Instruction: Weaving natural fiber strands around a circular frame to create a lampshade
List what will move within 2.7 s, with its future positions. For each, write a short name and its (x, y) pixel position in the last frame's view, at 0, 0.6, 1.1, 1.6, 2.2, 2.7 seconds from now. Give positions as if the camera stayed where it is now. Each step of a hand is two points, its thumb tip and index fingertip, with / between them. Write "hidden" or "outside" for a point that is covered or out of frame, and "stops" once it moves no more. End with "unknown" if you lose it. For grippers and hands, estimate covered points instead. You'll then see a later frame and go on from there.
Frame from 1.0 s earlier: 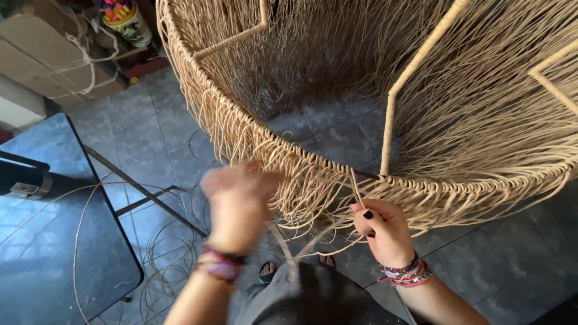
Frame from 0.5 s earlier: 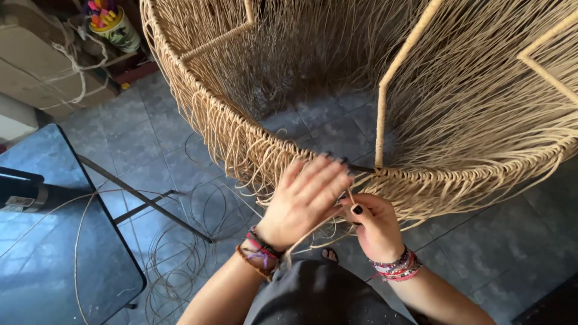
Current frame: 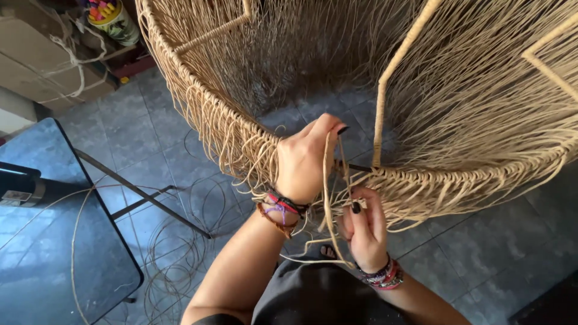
tan fiber strand: (328, 194) (268, 108) (281, 228) (272, 208) hidden hidden
left hand: (338, 125)/(337, 132) (307, 97)/(316, 131) (323, 218)/(342, 229) (323, 214)/(324, 233) (306, 218)/(322, 208) (120, 287)/(122, 276)
right hand: (355, 206)/(348, 200) (345, 208)/(344, 236) (337, 227)/(327, 219) (352, 174)/(349, 166) (342, 174)/(329, 160) (179, 284)/(157, 288)

